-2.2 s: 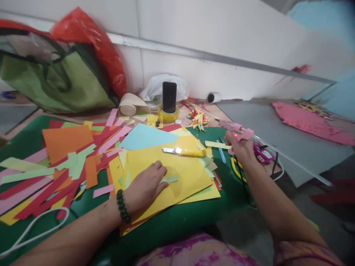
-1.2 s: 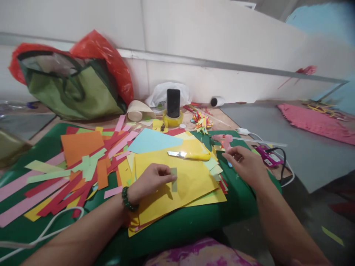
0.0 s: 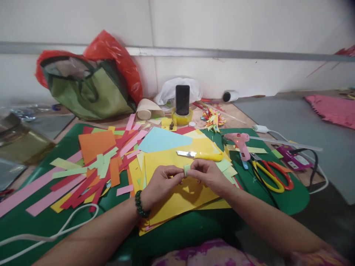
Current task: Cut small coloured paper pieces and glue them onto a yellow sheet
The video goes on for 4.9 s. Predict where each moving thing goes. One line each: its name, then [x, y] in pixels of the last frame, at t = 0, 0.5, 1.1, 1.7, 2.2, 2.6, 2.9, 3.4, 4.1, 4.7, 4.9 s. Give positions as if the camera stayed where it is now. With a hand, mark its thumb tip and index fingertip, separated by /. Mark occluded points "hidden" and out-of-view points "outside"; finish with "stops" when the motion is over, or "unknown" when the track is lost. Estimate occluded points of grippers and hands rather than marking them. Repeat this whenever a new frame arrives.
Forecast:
light green paper strip: [187, 170] [188, 172] [188, 174] [197, 166] [187, 147] hidden hidden hidden hidden [186, 147] [186, 147]
short pink paper strip: [125, 190] [125, 190] [125, 190] [125, 190] [125, 190] [125, 190] [125, 190] [127, 187] [176, 168] [185, 169] [184, 171]
left hand: [187, 175]/[188, 182] [186, 175]/[188, 182] [185, 177]/[189, 182] [173, 169]/[179, 167] [111, 166]/[114, 165] [83, 155]/[84, 154] [117, 172]/[116, 165] [131, 192]/[126, 193] [184, 171]/[176, 171] [186, 171]/[184, 175] [186, 172]/[184, 175]
right hand: [185, 171]/[192, 174] [185, 173]/[191, 166] [187, 172]/[191, 162] [195, 163]/[198, 152] [185, 144]/[185, 138] [178, 150]/[180, 150] [179, 186]/[178, 185] [204, 201]/[201, 195] [188, 176]/[178, 174] [182, 168]/[187, 172] [182, 174]/[185, 176]

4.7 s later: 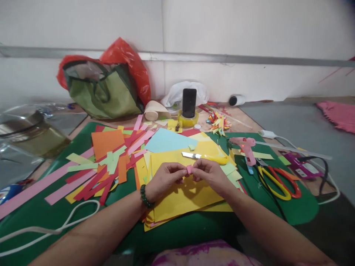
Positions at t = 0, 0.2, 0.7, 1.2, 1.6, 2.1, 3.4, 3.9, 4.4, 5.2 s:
pink hot glue gun: [245, 145] [245, 145] [245, 145] [245, 145] [245, 145] [245, 145] [271, 152] [224, 182] [216, 181] hidden
short pink paper strip: [189, 170] [188, 172] [124, 187] stops
left hand: [191, 171]/[188, 175] [192, 172]/[189, 176] [107, 169]/[102, 174] [107, 160]/[103, 156] [98, 155]/[101, 157] [196, 176]/[192, 162] [190, 185]/[193, 185] [189, 187]/[189, 184] [188, 187]/[188, 177] [189, 188]/[189, 176]
right hand: [188, 169]/[192, 173] [187, 174]/[190, 177] [186, 180]/[190, 185] [186, 180]/[191, 184] [187, 180]/[191, 185] [196, 192]/[187, 191] [253, 157]/[251, 156] [219, 191]/[220, 188] [213, 189]/[206, 184] unknown

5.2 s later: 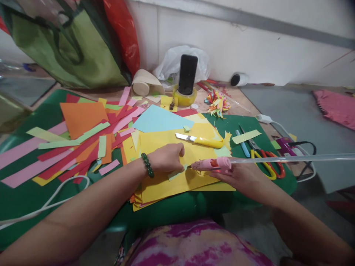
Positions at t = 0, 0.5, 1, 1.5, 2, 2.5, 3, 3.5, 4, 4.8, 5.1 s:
pink hot glue gun: hidden hidden [238, 153] [236, 120] [240, 121] stops
light green paper strip: [177, 172] [178, 172] [178, 171] [185, 155] [191, 154] [191, 151] [192, 151] [195, 154] [197, 146] [200, 133] [200, 133]
left hand: [181, 169]/[182, 158] [182, 169]/[182, 158] [181, 171]/[182, 159] [190, 148]/[180, 147] [193, 148]/[184, 149] [193, 154]/[187, 154] [197, 156]/[188, 156] [199, 160]/[191, 160] [95, 115]/[98, 116] unknown

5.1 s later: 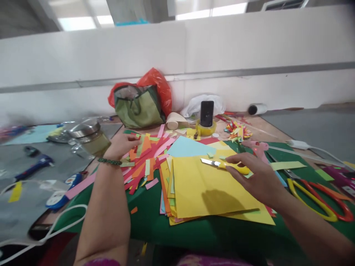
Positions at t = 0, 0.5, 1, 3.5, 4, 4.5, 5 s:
pink hot glue gun: [259, 149] [259, 149] [259, 149] [235, 186] [234, 184] [290, 152] [260, 144]
light green paper strip: hidden [177, 164] [191, 160] [208, 189] [208, 188] [203, 185] [204, 166]
left hand: [144, 141]/[139, 145] [185, 156]/[178, 155] [167, 153]/[164, 149] [208, 193]/[207, 178] [207, 192]/[207, 179] [210, 185]/[206, 180] [208, 162]/[200, 164]
right hand: [227, 165]/[226, 163] [179, 146]/[184, 149] [194, 147]/[199, 152] [234, 194]/[226, 191] [233, 191]/[235, 195] [265, 155]/[260, 154] [252, 147]/[256, 155]

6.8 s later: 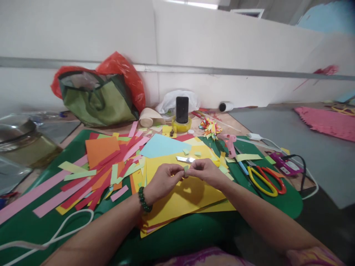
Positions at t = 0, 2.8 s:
light green paper strip: [186, 171] [189, 151]
left hand: [185, 172]/[186, 180] [77, 147]/[78, 149]
right hand: [183, 172]/[192, 174] [201, 171]/[199, 175]

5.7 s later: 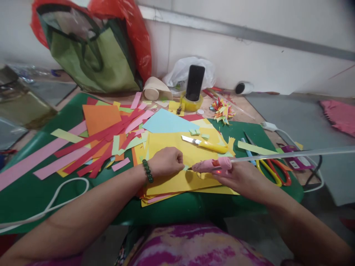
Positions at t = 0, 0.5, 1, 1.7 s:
pink hot glue gun: hidden [259, 115] [246, 124] [246, 124]
light green paper strip: [186, 168] [185, 159] [180, 142] [191, 145]
left hand: [181, 165]/[180, 168] [190, 157]/[183, 153] [184, 139]/[175, 138] [191, 149]/[185, 150]

